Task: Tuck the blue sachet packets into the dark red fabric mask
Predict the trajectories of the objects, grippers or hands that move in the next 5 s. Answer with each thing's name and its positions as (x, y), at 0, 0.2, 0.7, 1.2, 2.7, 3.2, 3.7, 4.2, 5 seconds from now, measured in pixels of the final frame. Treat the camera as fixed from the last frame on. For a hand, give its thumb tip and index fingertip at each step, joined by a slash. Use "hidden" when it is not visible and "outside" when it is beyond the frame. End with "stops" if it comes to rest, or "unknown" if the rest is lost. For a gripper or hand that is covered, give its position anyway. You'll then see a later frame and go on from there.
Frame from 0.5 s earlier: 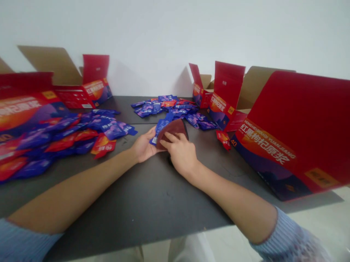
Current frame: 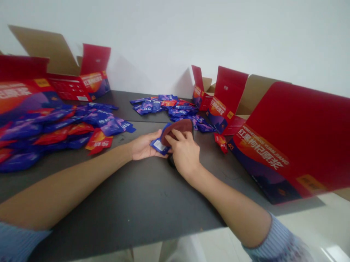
dark red fabric mask with black trim: (179, 132) (185, 126) (175, 134) (182, 128) (166, 138) (182, 127) (167, 127) (174, 133) (158, 150)
blue sachet packet: (161, 142) (163, 140) (157, 135) (162, 141) (165, 126) (162, 136) (161, 149) (157, 148) (163, 132)
left hand: (162, 131)/(171, 134) (161, 132)/(171, 132) (158, 131)/(169, 132) (161, 133)/(167, 131) (156, 125)/(171, 130) (165, 133)/(164, 123) (166, 143)/(168, 134) (161, 140)/(170, 127) (159, 132)/(163, 136)
right hand: (172, 142)/(166, 138) (181, 135)/(173, 128) (163, 150)/(159, 144) (174, 137)/(170, 132) (154, 157)/(149, 148) (186, 131)/(176, 122) (174, 138)/(161, 127) (170, 142)/(163, 133) (151, 161)/(145, 151)

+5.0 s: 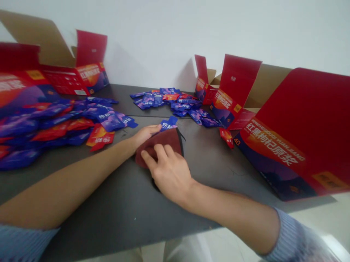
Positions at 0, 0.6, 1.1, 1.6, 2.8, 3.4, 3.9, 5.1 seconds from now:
dark red fabric mask with black trim: (162, 146) (165, 142) (178, 126) (169, 135) (179, 133) (168, 144) (177, 130) (188, 124)
blue sachet packet: (166, 127) (166, 124) (161, 141) (161, 123) (161, 134) (164, 130) (173, 121) (168, 120)
left hand: (162, 127)/(167, 132) (159, 123)/(177, 133) (162, 119)/(179, 127) (156, 115)/(176, 126) (162, 121)/(178, 128) (163, 122)/(177, 132) (168, 126)/(176, 129) (162, 130)/(167, 129)
right hand: (156, 157)/(149, 147) (150, 162)/(147, 158) (176, 131)/(169, 124) (160, 150)/(154, 142) (169, 142)/(163, 134) (156, 160)/(152, 154) (168, 141)/(164, 135) (188, 128)/(179, 120)

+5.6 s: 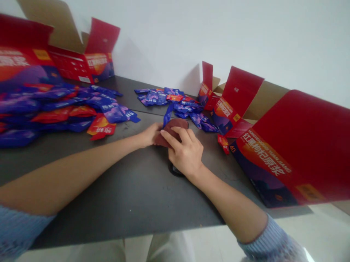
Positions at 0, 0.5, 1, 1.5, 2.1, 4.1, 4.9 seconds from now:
dark red fabric mask with black trim: (174, 134) (159, 144) (177, 142) (176, 144) (171, 135) (190, 147) (168, 152)
blue sachet packet: (168, 116) hidden hidden hidden hidden (159, 118) (167, 129)
right hand: (171, 142)/(161, 131) (162, 155)/(145, 147) (180, 127)/(184, 118) (185, 129)/(184, 119) (163, 147)/(170, 124) (188, 122)/(189, 132) (171, 138)/(172, 135)

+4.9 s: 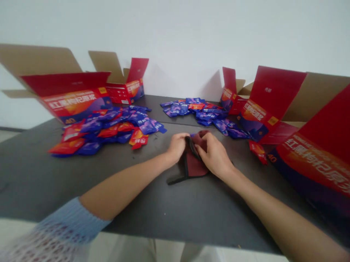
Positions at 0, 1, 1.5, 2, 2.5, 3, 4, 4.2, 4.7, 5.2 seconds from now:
dark red fabric mask with black trim: (195, 160) (191, 187) (191, 187) (188, 186) (183, 182) (208, 144) (183, 157) (189, 157) (190, 156) (187, 152)
blue sachet packet: (173, 110) (173, 110) (173, 110) (173, 110) (176, 105) (179, 136) (173, 132) (178, 151) (177, 168) (178, 145)
right hand: (196, 146)/(197, 143) (184, 177)/(183, 167) (183, 179)/(184, 168) (176, 182)/(182, 166) (172, 176)/(179, 164) (213, 134)/(217, 134) (180, 157)/(182, 152) (183, 154)/(186, 151) (183, 153)/(183, 147) (179, 156)/(185, 155)

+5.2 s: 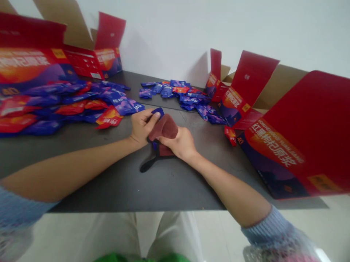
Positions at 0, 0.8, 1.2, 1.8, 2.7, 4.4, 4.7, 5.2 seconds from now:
dark red fabric mask with black trim: (165, 134) (172, 132) (171, 131) (183, 127) (180, 122) (170, 134) (178, 128) (164, 136)
blue sachet packet: (157, 127) (159, 124) (160, 125) (166, 127) (166, 131) (162, 127) (163, 124) (168, 119)
right hand: (157, 137)/(164, 138) (163, 130)/(174, 134) (162, 131)/(170, 134) (196, 111)/(182, 128) (185, 124)/(178, 110) (169, 133)/(158, 122) (178, 129)/(170, 119) (162, 138)/(152, 127)

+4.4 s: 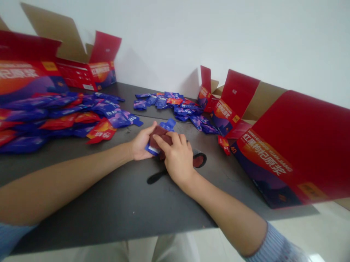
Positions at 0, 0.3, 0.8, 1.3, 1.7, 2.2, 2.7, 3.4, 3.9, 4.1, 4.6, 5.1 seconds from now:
dark red fabric mask with black trim: (166, 147) (175, 140) (160, 149) (156, 156) (169, 142) (153, 154) (161, 164) (161, 167) (156, 160) (158, 157) (164, 151) (169, 141)
blue sachet packet: (158, 140) (159, 136) (164, 132) (159, 140) (156, 148) (157, 130) (156, 139) (156, 136) (157, 135) (158, 135) (154, 139) (154, 149)
right hand: (165, 146)/(154, 135) (174, 141)/(166, 131) (159, 152)/(149, 140) (154, 158)/(145, 145) (167, 141)/(161, 130) (147, 156)/(146, 149) (155, 161)/(152, 157) (152, 158)/(150, 152) (156, 148)/(159, 145) (159, 144)/(162, 142) (158, 144)/(160, 140) (166, 137)/(168, 132)

